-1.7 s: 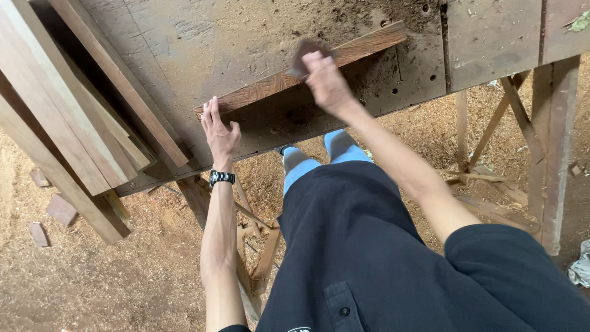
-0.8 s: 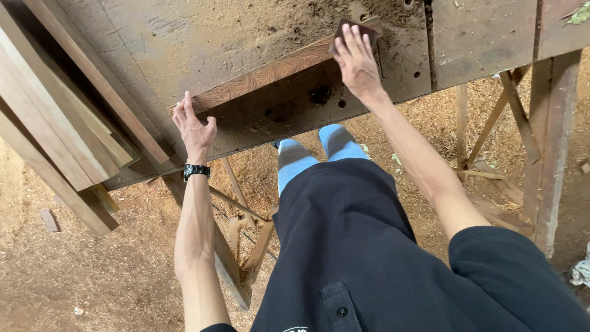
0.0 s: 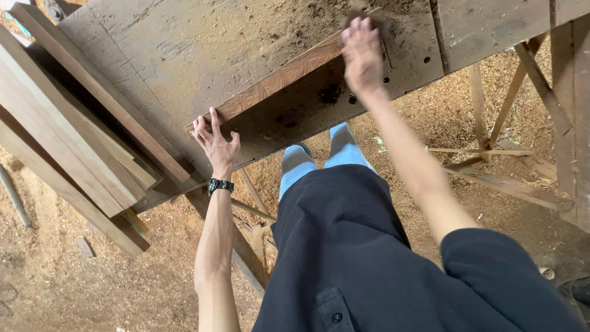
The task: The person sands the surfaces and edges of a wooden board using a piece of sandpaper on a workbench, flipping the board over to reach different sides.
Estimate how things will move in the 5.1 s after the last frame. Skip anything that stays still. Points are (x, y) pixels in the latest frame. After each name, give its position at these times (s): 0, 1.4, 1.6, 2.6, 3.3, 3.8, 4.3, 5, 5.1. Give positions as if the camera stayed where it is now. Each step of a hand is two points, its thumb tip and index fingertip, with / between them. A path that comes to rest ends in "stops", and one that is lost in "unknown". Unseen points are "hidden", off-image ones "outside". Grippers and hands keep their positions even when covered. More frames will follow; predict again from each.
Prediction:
dark brown sandpaper piece: (361, 30) (292, 71) (258, 80) (226, 103) (208, 121) (154, 165) (164, 197) (179, 194) (173, 194)
reddish-brown wooden board: (284, 76) (268, 80) (266, 77) (270, 70) (271, 66) (263, 74) (210, 118) stops
left hand: (232, 135)/(211, 109) (288, 86)/(298, 58) (263, 93)/(267, 65) (229, 115)/(223, 92) (223, 125)/(220, 111) (147, 185)/(153, 184) (152, 193)/(158, 190) (153, 187)/(170, 194) (150, 187)/(167, 194)
right hand: (350, 44)/(345, 26) (345, 60)/(338, 26) (343, 61)/(337, 25) (322, 39)/(332, 14) (322, 35)/(330, 8) (306, 44)/(312, 12) (191, 172)/(187, 158) (184, 174)/(186, 168) (184, 173)/(186, 168)

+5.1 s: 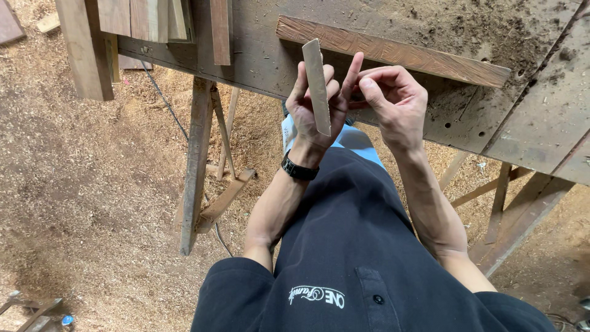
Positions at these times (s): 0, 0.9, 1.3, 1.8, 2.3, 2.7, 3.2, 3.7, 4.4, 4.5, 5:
dark brown sandpaper piece: (317, 87) (313, 30) (332, 34) (333, 33) (304, 28) (285, 21) (337, 35) (385, 53) (391, 54) (371, 41) (403, 53)
reddish-brown wooden board: (393, 52) (393, 52) (400, 50) (403, 51) (407, 53) (406, 52) (415, 53) (434, 57) (465, 62) (469, 66) (480, 70)
left hand: (298, 60)/(312, 82) (305, 50)/(323, 35) (326, 56)/(344, 43) (328, 54)/(348, 38) (310, 45)/(325, 33) (289, 40)/(301, 24) (334, 57)/(348, 44) (379, 71)/(395, 57) (380, 77)/(395, 66) (369, 63)/(388, 49) (392, 74)/(413, 59)
right hand: (367, 79)/(366, 76) (397, 116)/(404, 105) (481, 71)/(505, 59) (478, 75)/(497, 61) (479, 75)/(496, 61) (478, 74)/(493, 60) (477, 73)/(493, 58) (476, 76)/(492, 61) (477, 80)/(489, 64) (479, 81)/(489, 65) (484, 82)/(488, 65)

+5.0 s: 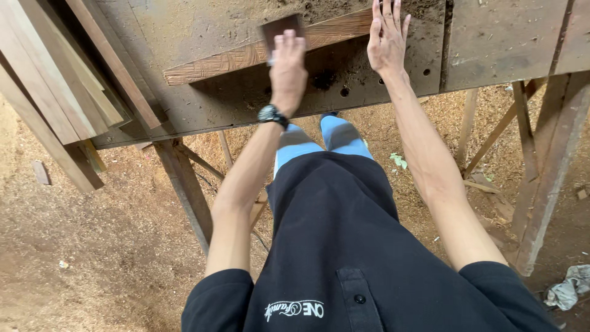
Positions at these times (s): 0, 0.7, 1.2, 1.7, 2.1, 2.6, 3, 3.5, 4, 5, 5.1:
dark brown sandpaper piece: (283, 38) (272, 35) (289, 32) (283, 38) (228, 55) (169, 72) (160, 76) (176, 77) (274, 54) (302, 39) (344, 33)
reddish-brown wooden board: (281, 47) (282, 46) (275, 47) (256, 52) (247, 55) (244, 57) (243, 59) (259, 55) (259, 57) (283, 49) (283, 49)
left hand: (286, 61)/(297, 37) (279, 55)/(289, 33) (287, 56)/(302, 38) (287, 64)/(297, 44) (235, 76)/(239, 56) (181, 84)/(183, 67) (175, 92)/(173, 73) (188, 92)/(194, 72) (278, 80)/(288, 60) (306, 58)/(319, 43) (342, 59)/(359, 42)
right hand: (375, 21)/outside (378, 21)/outside (378, 20)/outside (370, 18)/outside (364, 15)/outside (367, 11)/outside (368, 11)/outside (374, 10)/outside (374, 20)/outside (410, 116)/(406, 101) (404, 113)/(398, 98)

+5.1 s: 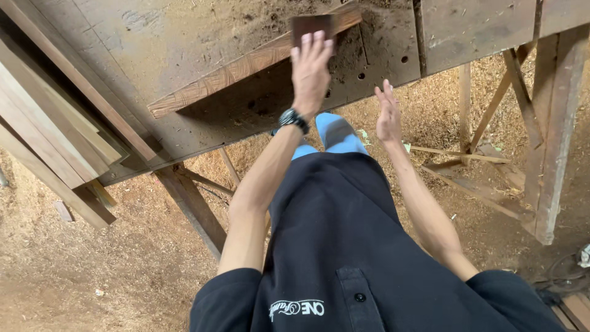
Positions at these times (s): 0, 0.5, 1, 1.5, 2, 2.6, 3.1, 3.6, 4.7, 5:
dark brown sandpaper piece: (312, 35) (343, 72) (362, 19) (330, 33) (313, 54) (319, 47) (314, 43) (278, 58) (253, 71) (238, 74)
reddish-brown wooden board: (257, 61) (257, 61) (257, 61) (257, 61) (257, 61) (257, 61) (266, 55) (256, 57) (233, 72) (228, 73)
left hand: (315, 60)/(328, 41) (319, 74)/(327, 67) (251, 127)/(239, 74) (224, 139)/(214, 86) (213, 159)/(221, 152) (239, 106)/(220, 81) (205, 112)/(196, 85) (199, 117)/(191, 87) (195, 121)/(183, 92) (192, 122)/(181, 93)
right hand: (386, 101)/(378, 87) (373, 75)/(357, 57) (357, 37)/(363, 10) (327, 52)/(318, 27) (313, 71)/(298, 52) (323, 61)/(308, 43) (312, 60)/(301, 38) (285, 73)/(266, 51) (261, 87)/(241, 67) (250, 91)/(226, 78)

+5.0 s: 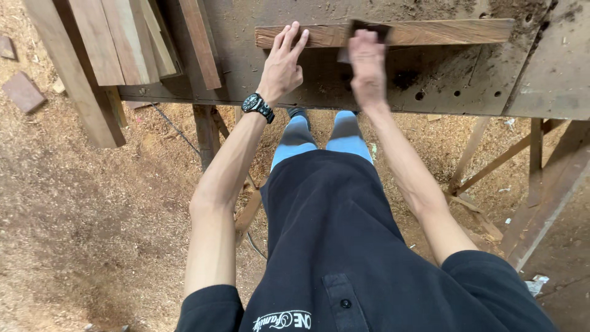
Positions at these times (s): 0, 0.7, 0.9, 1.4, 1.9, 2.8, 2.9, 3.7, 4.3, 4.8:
dark brown sandpaper piece: (365, 41) (377, 35) (334, 42) (315, 34) (299, 36) (461, 37) (460, 38) (422, 42) (410, 38) (446, 32)
reddish-brown wooden board: (384, 34) (366, 38) (345, 39) (345, 39) (345, 39) (399, 33) (401, 34) (404, 35) (394, 38) (385, 40)
left hand: (293, 66)/(305, 30) (294, 65)/(300, 30) (289, 79)/(293, 57) (254, 180)/(259, 176) (265, 91)/(266, 75) (292, 77)/(294, 41) (292, 77)/(293, 41) (292, 75)/(290, 42) (291, 76)/(285, 44) (291, 77)/(284, 44)
right hand: (363, 64)/(353, 39) (375, 58)/(368, 27) (335, 62)/(322, 35) (322, 59)/(298, 31) (312, 59)/(287, 38) (446, 50)/(442, 27) (447, 57)/(450, 30) (419, 61)/(411, 36) (412, 57)/(402, 34) (434, 51)/(435, 21)

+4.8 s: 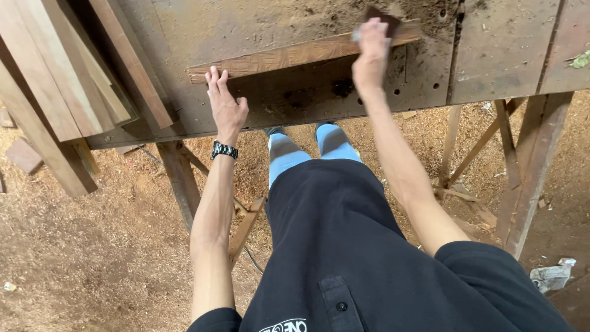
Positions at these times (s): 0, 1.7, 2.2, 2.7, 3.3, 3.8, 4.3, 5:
dark brown sandpaper piece: (378, 28) (428, 50) (422, 58) (407, 38) (375, 31) (388, 22) (368, 24) (395, 33)
reddish-brown wooden board: (304, 53) (309, 49) (307, 61) (298, 56) stops
left hand: (238, 99)/(223, 71) (254, 70)/(262, 47) (254, 70)/(262, 44) (257, 83)/(266, 57) (242, 95)/(235, 59) (243, 98)/(237, 61) (239, 97)/(231, 60) (239, 97)/(231, 62)
right hand: (372, 47)/(364, 19) (396, 63)/(399, 27) (393, 53)/(401, 35) (408, 39)/(411, 40) (359, 42)/(363, 20) (371, 33)/(371, 23) (362, 34)/(356, 31) (378, 47)/(377, 31)

